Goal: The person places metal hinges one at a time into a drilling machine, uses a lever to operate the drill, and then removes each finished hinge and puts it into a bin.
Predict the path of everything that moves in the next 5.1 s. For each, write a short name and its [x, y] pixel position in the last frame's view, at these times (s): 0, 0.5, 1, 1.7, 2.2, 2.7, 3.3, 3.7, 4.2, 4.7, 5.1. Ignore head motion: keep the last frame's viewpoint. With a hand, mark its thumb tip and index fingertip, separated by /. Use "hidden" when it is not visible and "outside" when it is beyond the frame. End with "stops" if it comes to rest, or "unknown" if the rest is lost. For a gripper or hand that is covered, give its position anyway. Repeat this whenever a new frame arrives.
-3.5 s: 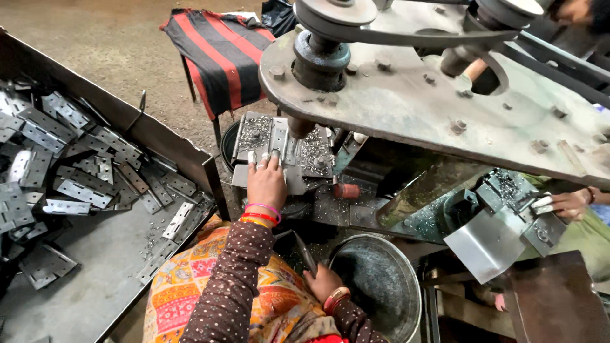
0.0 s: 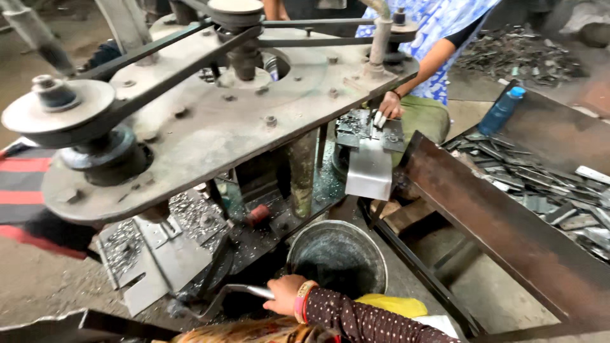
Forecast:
bent metal lever handle: [246, 290] [249, 299] [252, 293] [257, 293] [269, 302] [266, 291] [264, 291] [268, 296] [272, 299] [260, 289] [259, 289]
steel hinge: [160, 229] [160, 229] [160, 229] [173, 245] [173, 249] [173, 239] [174, 234] [170, 237] [169, 235] [203, 277] [191, 266]
right hand: [267, 307]/[277, 295] [270, 315]/[280, 303] [270, 309]/[280, 296] [274, 310]/[283, 295] [282, 310]/[288, 299] [284, 303]/[291, 290] [283, 306]/[292, 295] [284, 309]/[293, 298] [286, 315]/[294, 306] [272, 306]/[283, 291] [272, 303]/[285, 292]

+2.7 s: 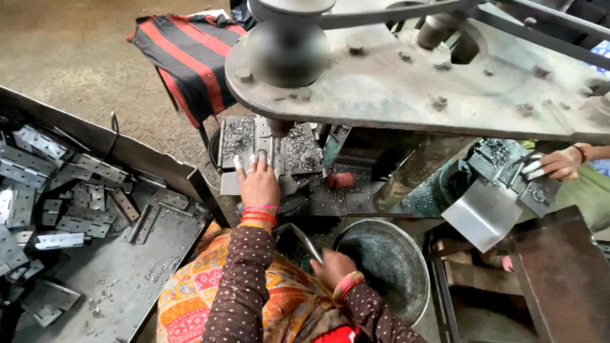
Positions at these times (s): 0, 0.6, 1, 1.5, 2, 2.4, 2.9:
steel hinge: [268, 148] [270, 145] [267, 145] [266, 142] [275, 194] [273, 178] [273, 190]
left hand: [271, 173]/[268, 167] [270, 169]/[269, 164] [265, 173]/[264, 170] [266, 165]/[267, 163] [278, 216]/[275, 203] [277, 172]/[274, 167] [288, 201]/[270, 191]
right hand: [313, 261]/[325, 256] [312, 263]/[324, 260] [310, 265]/[321, 263] [307, 271]/[318, 269] [307, 256]/[321, 252] [308, 254]/[322, 253] [310, 258]/[327, 254]

